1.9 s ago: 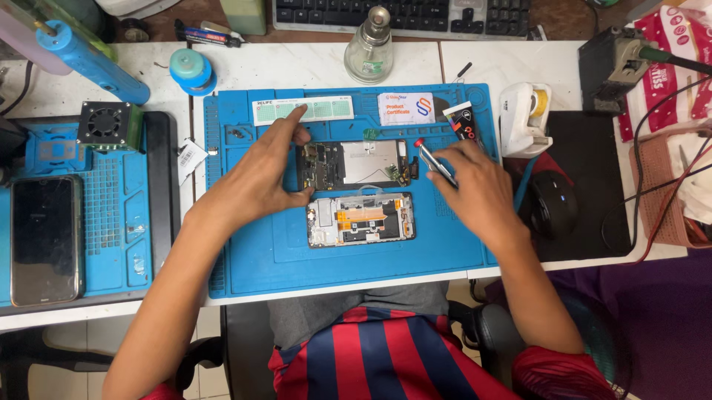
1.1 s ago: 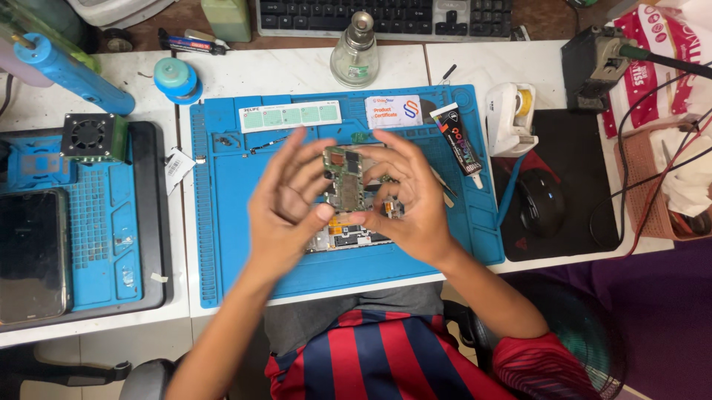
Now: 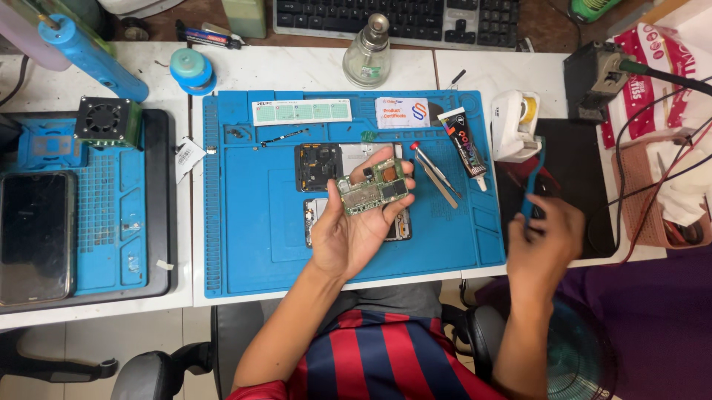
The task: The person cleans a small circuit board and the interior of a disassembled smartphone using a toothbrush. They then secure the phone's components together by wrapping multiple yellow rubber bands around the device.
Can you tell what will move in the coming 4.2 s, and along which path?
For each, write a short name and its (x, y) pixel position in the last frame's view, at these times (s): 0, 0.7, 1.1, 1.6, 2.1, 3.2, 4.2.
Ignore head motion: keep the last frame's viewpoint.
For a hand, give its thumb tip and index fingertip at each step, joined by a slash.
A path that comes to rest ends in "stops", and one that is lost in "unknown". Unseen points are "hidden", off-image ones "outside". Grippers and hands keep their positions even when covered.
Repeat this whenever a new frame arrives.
large green phone motherboard: (373, 186) (329, 175) (321, 170) (320, 172) (318, 172) (310, 178) (283, 160)
blue toothbrush: (532, 187) (322, 194) (290, 203) (319, 193) (330, 184) (322, 161) hidden
left hand: (329, 179)/(388, 150) (283, 195)/(339, 134) (279, 194)/(328, 130) (276, 191)/(322, 131) (275, 190)/(322, 132) (264, 196)/(327, 146) (301, 180)/(261, 135)
right hand: (521, 218)/(533, 194) (383, 243)/(370, 214) (376, 243)/(356, 220) (389, 238)/(370, 211) (391, 231)/(382, 208) (392, 219)/(388, 198) (412, 178)/(419, 155)

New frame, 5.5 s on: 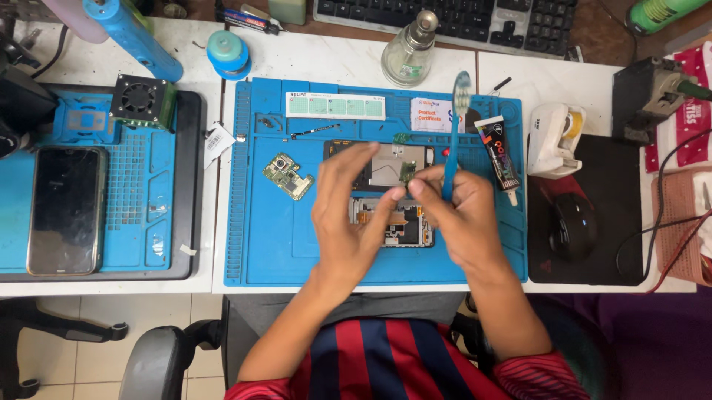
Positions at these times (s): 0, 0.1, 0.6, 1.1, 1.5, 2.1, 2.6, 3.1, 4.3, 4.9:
small green circuit board with wire: (407, 173) (407, 176) (386, 175) (373, 164) (376, 166) (373, 162) (373, 165) (370, 164) (381, 176) (383, 193)
blue toothbrush: (453, 150) (454, 150) (456, 117) (444, 46) (448, 43) (450, 43) (465, 35) (458, 86) (415, 202) (427, 200)
left hand: (399, 190)/(374, 148) (402, 190)/(380, 153) (388, 185)/(385, 160) (378, 180)/(371, 148) (380, 183)/(375, 147) (376, 178)/(370, 142) (374, 179)/(370, 145) (370, 178)/(367, 144) (374, 196)/(380, 153) (375, 207)/(391, 169)
right hand: (416, 186)/(413, 187) (416, 191)/(411, 193) (450, 155)/(429, 145) (469, 87)/(456, 41) (468, 89)/(460, 44) (473, 88)/(465, 41) (473, 82)/(471, 30) (474, 120)/(465, 80) (438, 218)/(434, 203) (444, 217)/(443, 207)

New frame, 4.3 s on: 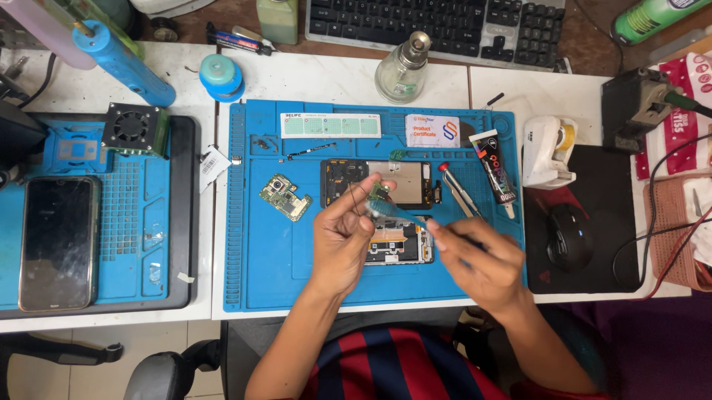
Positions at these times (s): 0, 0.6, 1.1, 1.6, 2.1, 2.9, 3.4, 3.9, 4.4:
small green circuit board with wire: (379, 196) (382, 212) (381, 216) (383, 216) (384, 215) (389, 204) (386, 206) (379, 206) (376, 217)
blue toothbrush: (414, 220) (426, 218) (426, 219) (427, 218) (426, 218) (415, 228) (405, 236) (403, 238) (420, 220)
left hand: (374, 217)/(377, 173) (376, 229)/(389, 189) (373, 230)/(392, 191) (371, 228)/(389, 193) (373, 227)/(389, 194) (376, 224)/(395, 188) (375, 224)/(390, 190) (368, 229)/(384, 186) (368, 233)/(384, 192)
right hand: (438, 236)/(433, 221) (444, 235)/(442, 225) (445, 240)/(444, 225) (447, 239)/(444, 223) (445, 236)/(443, 221) (448, 238)/(443, 222) (439, 246)/(436, 230) (433, 250)/(432, 233) (441, 236)/(438, 223)

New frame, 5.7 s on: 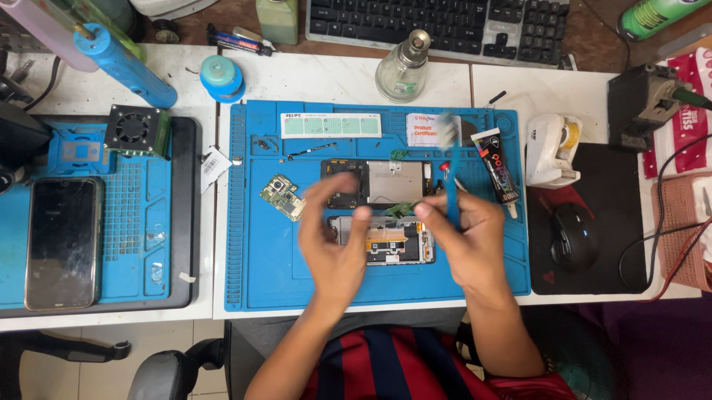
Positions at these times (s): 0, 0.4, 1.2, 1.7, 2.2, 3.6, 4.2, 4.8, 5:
small green circuit board with wire: (402, 209) (404, 214) (389, 226) (354, 189) (361, 210) (367, 207) (365, 205) (369, 214) (368, 207)
blue toothbrush: (453, 183) (451, 170) (433, 173) (376, 224) (393, 215) (398, 227) (389, 235) (416, 218) (394, 234)
left hand: (365, 213)/(348, 197) (388, 232)/(382, 190) (394, 243)/(402, 205) (333, 216)/(353, 178) (346, 230)/(366, 194) (346, 228)/(370, 198) (343, 227)/(365, 200) (349, 233)/(370, 199) (344, 229)/(368, 197)
right hand: (419, 209)/(420, 206) (429, 213)/(424, 214) (415, 221)/(409, 220) (394, 242)/(391, 217) (413, 239)/(405, 220) (421, 236)/(419, 220) (424, 243)/(422, 229) (430, 240)/(431, 223) (422, 245)/(421, 228)

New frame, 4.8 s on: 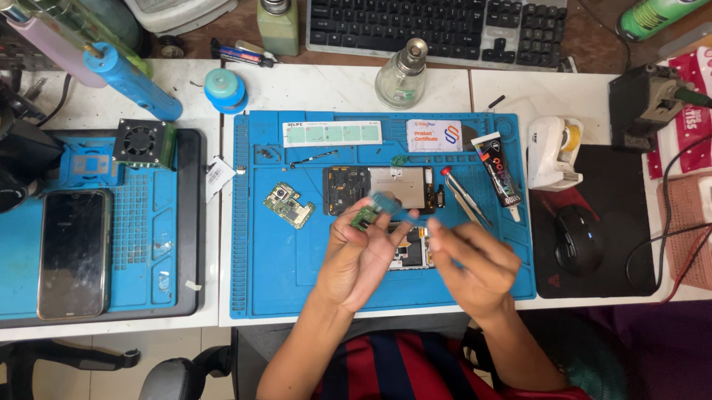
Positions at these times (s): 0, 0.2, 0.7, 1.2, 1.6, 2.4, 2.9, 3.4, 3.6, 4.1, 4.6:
small green circuit board with wire: (366, 217) (365, 209) (366, 209) (365, 209) (367, 217) (375, 222) (371, 216) (374, 210) (342, 204) (269, 193) hidden
blue toothbrush: (414, 220) (392, 236) (393, 237) (394, 239) (407, 223) (410, 222) (424, 223) (440, 210) (482, 184) (459, 202) (385, 211)
left hand: (347, 235)/(367, 202) (342, 232)/(365, 200) (348, 229)/(367, 202) (347, 229)/(368, 202) (349, 231)/(379, 209) (359, 236)/(388, 222) (354, 232)/(378, 207) (359, 222)/(377, 196) (358, 217)/(353, 189) (287, 198)/(270, 184) (329, 235)/(344, 223)
right hand: (428, 241)/(428, 224) (420, 246)/(418, 230) (418, 246)/(416, 230) (423, 245)/(422, 232) (421, 242)/(420, 225) (427, 245)/(429, 225) (438, 242)/(439, 227) (459, 231)/(460, 216) (487, 214)/(494, 195) (452, 214)/(457, 200) (410, 242)/(405, 222)

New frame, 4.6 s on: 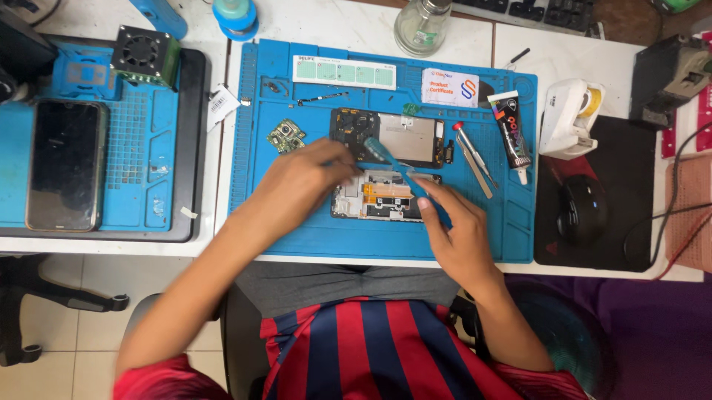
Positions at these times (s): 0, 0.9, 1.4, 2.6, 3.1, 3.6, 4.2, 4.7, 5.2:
blue toothbrush: (398, 167) (383, 246) (446, 210) (447, 144) (448, 146) (462, 145) (446, 150) (443, 151) (491, 143)
phone screen frame with orange flex cable: (386, 197) (389, 213) (401, 187) (403, 99) (402, 97) (405, 103) stops
left hand: (338, 186)/(354, 175) (353, 262)/(363, 188) (391, 211)/(399, 146) (401, 136)/(381, 67) (405, 142)/(390, 56) (405, 149)/(379, 62) (407, 149)/(387, 55) (402, 152)/(387, 61) (402, 161)/(391, 69)
right hand: (421, 200)/(418, 180) (400, 246)/(397, 231) (431, 205)/(435, 183) (478, 161)/(471, 136) (483, 164)/(474, 134) (496, 158)/(485, 134) (484, 164)/(476, 138) (481, 169)/(472, 139) (519, 156)/(519, 128)

